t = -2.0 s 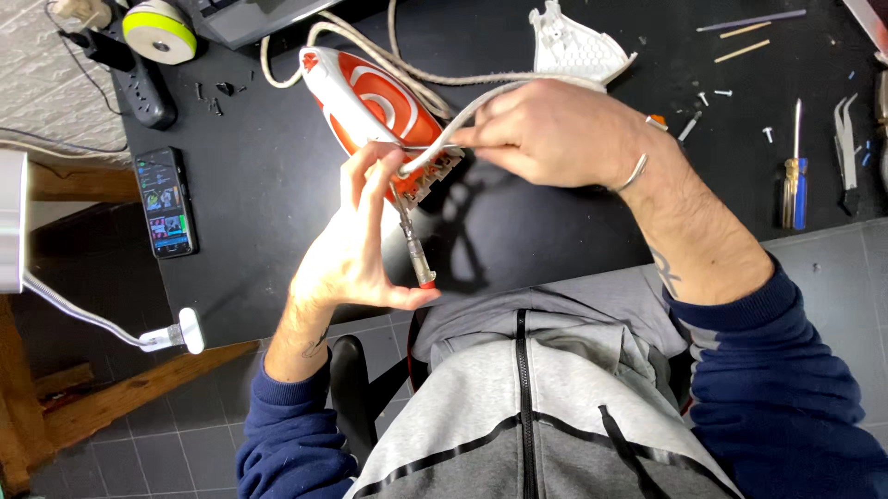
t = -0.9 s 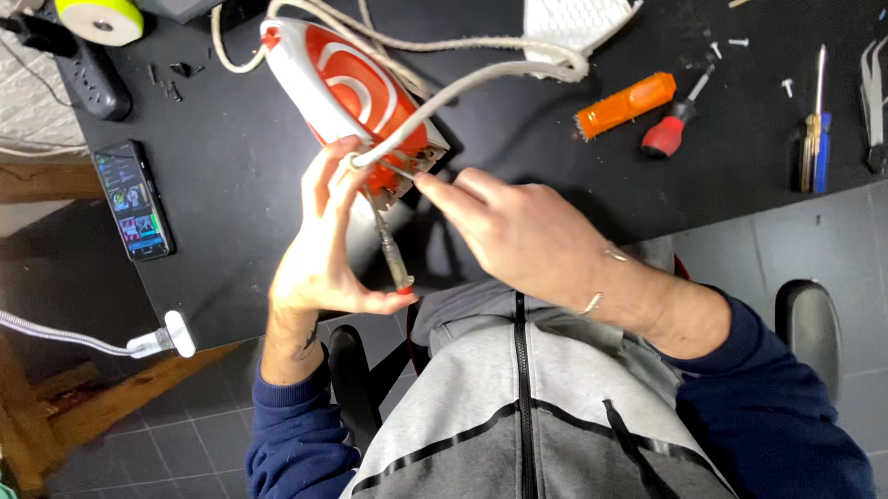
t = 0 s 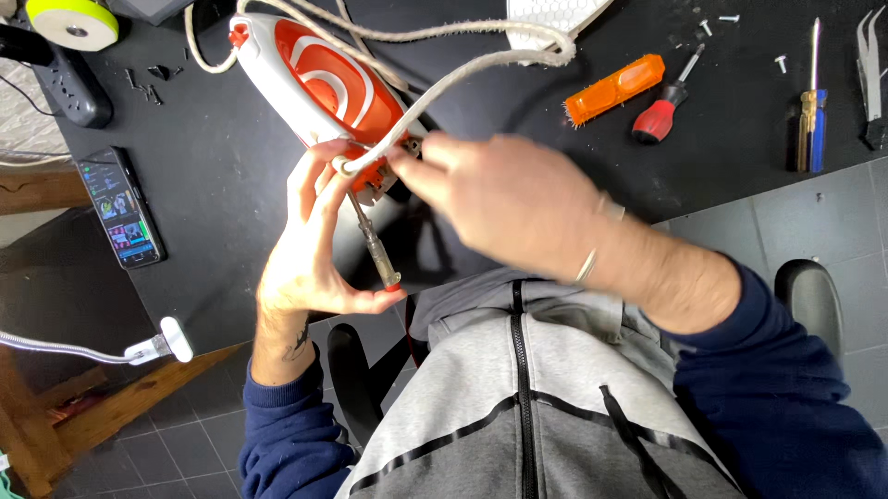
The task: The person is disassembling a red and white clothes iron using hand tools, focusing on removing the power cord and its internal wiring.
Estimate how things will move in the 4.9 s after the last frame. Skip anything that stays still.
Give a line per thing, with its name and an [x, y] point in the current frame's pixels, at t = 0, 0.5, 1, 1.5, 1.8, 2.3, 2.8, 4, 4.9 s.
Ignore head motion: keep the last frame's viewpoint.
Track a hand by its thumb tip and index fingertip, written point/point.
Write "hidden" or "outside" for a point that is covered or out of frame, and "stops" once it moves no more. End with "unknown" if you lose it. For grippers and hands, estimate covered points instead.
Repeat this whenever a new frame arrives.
red and white clothes iron: [322, 94] [315, 99] [315, 96] [314, 100] [308, 98] [307, 98] [306, 104] [319, 113] [319, 113]
white braided power cord: [479, 62] [483, 56] [480, 64] [480, 64] [480, 64] [510, 78] [521, 80] [535, 59] [523, 37]
long screwdriver with worn red handle: [382, 152] [403, 133] [463, 149] [489, 141] [489, 155] hidden hidden hidden [486, 151]
clear tester screwdriver with red cap: [377, 252] [377, 246] [370, 240] [371, 240] [368, 243] [366, 249] [363, 252] hidden [392, 275]
left hand: [407, 291]/[356, 163] [410, 277]/[363, 172] [412, 255]/[364, 178] [408, 250]/[382, 185] [407, 253]/[378, 188] [405, 263]/[377, 203] [404, 265]/[378, 204] [338, 212]/[345, 191] [454, 269]/[450, 246]
right hand: [444, 185]/[398, 149] [434, 145]/[413, 147] [465, 174]/[461, 165] [487, 173]/[474, 149] [411, 208]/[409, 198] [346, 186]/[334, 169] [355, 185]/[352, 172] [410, 160]/[406, 154] [448, 287]/[429, 231]

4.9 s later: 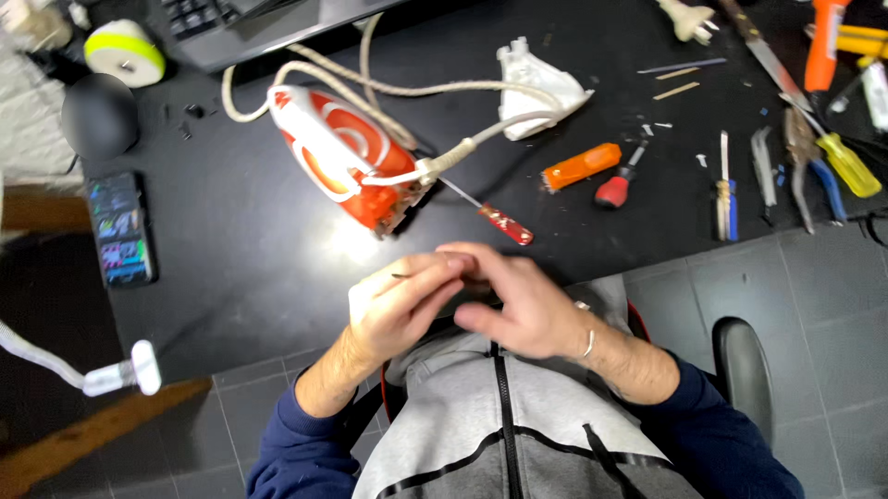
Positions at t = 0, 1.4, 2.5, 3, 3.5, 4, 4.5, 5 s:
white braided power cord: [520, 119] [520, 119] [500, 127] [524, 120] [538, 126] [546, 131] stops
clear tester screwdriver with red cap: [423, 274] [588, 21] [564, 64] stops
left hand: [463, 283]/[465, 261] [352, 165]/[372, 164] [338, 165]/[364, 152] [325, 157]/[355, 151] stops
right hand: [458, 298]/[444, 252] [598, 44]/[611, 46] [374, 173]/[363, 181] [406, 204]/[408, 218] [438, 226]/[425, 238] [450, 235]/[449, 248] [432, 241]/[432, 229] [428, 222]/[403, 201]

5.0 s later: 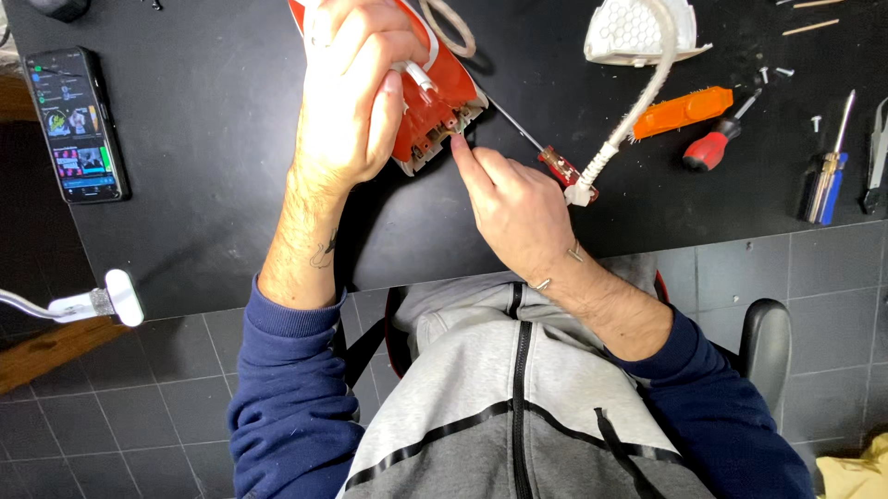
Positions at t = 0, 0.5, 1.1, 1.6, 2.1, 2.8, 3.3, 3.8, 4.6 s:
red and white clothes iron: [402, 72] [412, 69] [415, 67] [415, 61] [418, 62] [417, 56] [415, 59] [401, 63] [388, 73]
left hand: [385, 66]/[419, 61] [387, 66]/[421, 59] [386, 66]/[421, 57] [391, 64]/[423, 57] [396, 67]/[426, 53] [408, 68]/[423, 56] [404, 72]/[422, 59] [429, 94]/[420, 65] [429, 101]/[419, 63]
right hand: [481, 169]/[455, 140] [488, 174]/[459, 142] [478, 166]/[443, 140] [460, 149]/[447, 141] [446, 141]/[450, 148] [462, 150]/[484, 138] [467, 153]/[474, 161] [467, 152]/[477, 161] [462, 152]/[462, 152]

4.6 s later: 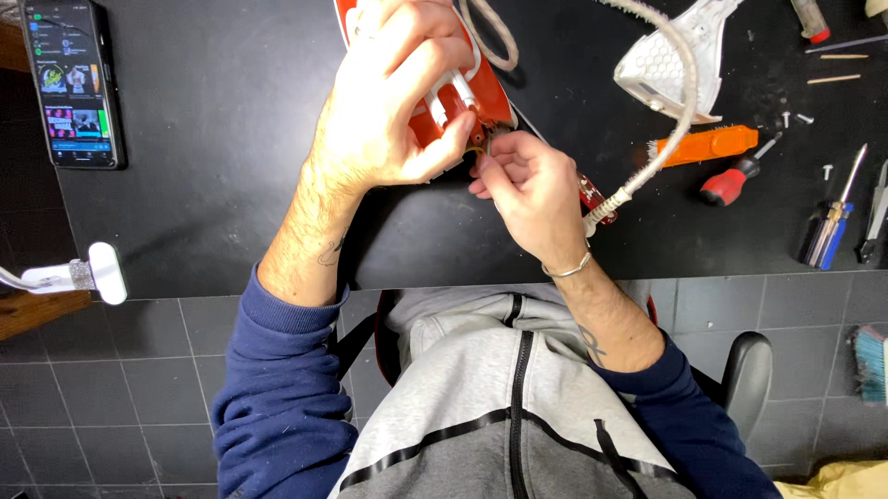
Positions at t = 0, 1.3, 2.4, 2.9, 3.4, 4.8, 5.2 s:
red and white clothes iron: [433, 72] [434, 76] [439, 83] [441, 82] [443, 80] [485, 77] [480, 82]
white braided power cord: [688, 105] [704, 104] [706, 105] [710, 108] [711, 105] [708, 103] [690, 118]
left hand: [472, 106]/[467, 66] [469, 185]/[480, 170] [462, 182]/[459, 185] [456, 180]/[458, 182] [463, 180]/[454, 184] [455, 114]/[495, 22] [458, 94]/[497, 22]
right hand: [485, 159]/[484, 159] [494, 162]/[490, 152] [498, 164]/[494, 158] [499, 166]/[494, 164] [499, 161]/[493, 165] [489, 187]/[489, 181] [470, 151]/[460, 174]

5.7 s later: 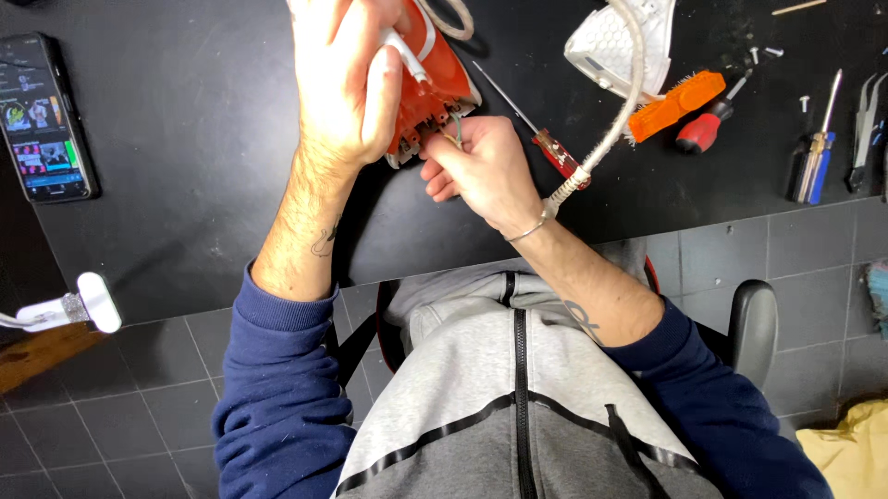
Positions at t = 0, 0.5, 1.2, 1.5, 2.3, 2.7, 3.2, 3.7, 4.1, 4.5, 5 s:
red and white clothes iron: [409, 62] [416, 66] [405, 69] [399, 72] [395, 65] [392, 65] [387, 65] stops
white braided power cord: [637, 80] [634, 91] [628, 92] [625, 89] [632, 77] [629, 75] [627, 73] stops
left hand: [383, 45]/[401, 38] [413, 61]/[399, 48] [405, 58]/[398, 47] [400, 57]/[396, 44] [404, 63]/[394, 38] [406, 61]/[394, 35] [404, 60]/[392, 37] [399, 57]/[392, 39] [400, 61]/[389, 40] [400, 60]/[390, 38] [433, 87]/[382, 45]
right hand: [425, 140]/[425, 164] [430, 146]/[430, 170] [424, 141]/[440, 174] [425, 155]/[438, 181] [452, 170]/[444, 160] [433, 139]/[438, 164] [441, 139]/[443, 160] [437, 137]/[450, 174] [463, 156]/[436, 171] [442, 131]/[439, 167] [432, 130]/[429, 168]

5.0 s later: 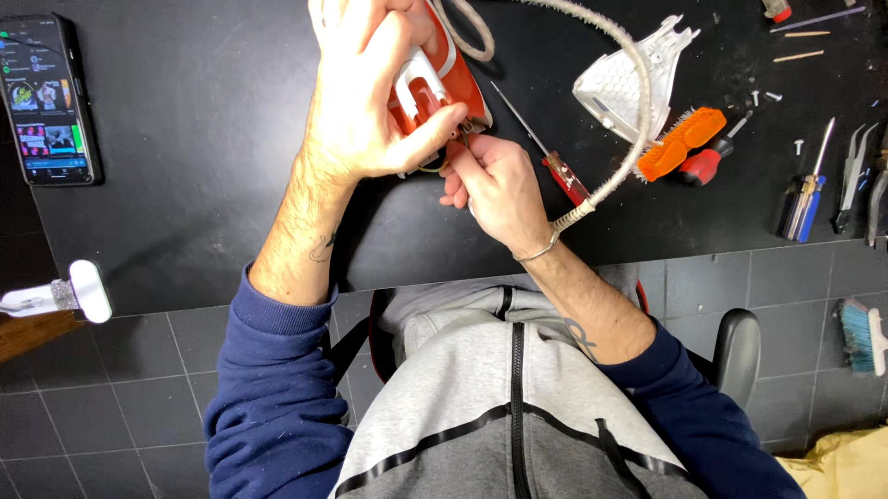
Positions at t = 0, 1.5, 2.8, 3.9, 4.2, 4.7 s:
red and white clothes iron: [420, 75] [422, 85] [426, 91] [434, 94] stops
white braided power cord: [645, 100] [643, 102] [643, 108] [646, 109] [640, 115] [638, 120]
left hand: [464, 102]/[419, 58] [465, 107]/[424, 67] [467, 107]/[429, 69] [473, 113]/[433, 76] stops
right hand: [452, 143]/[445, 179] [449, 147]/[445, 183] [453, 152]/[448, 187] [459, 157]/[451, 191] [463, 162]/[453, 191] [467, 168]/[454, 191]

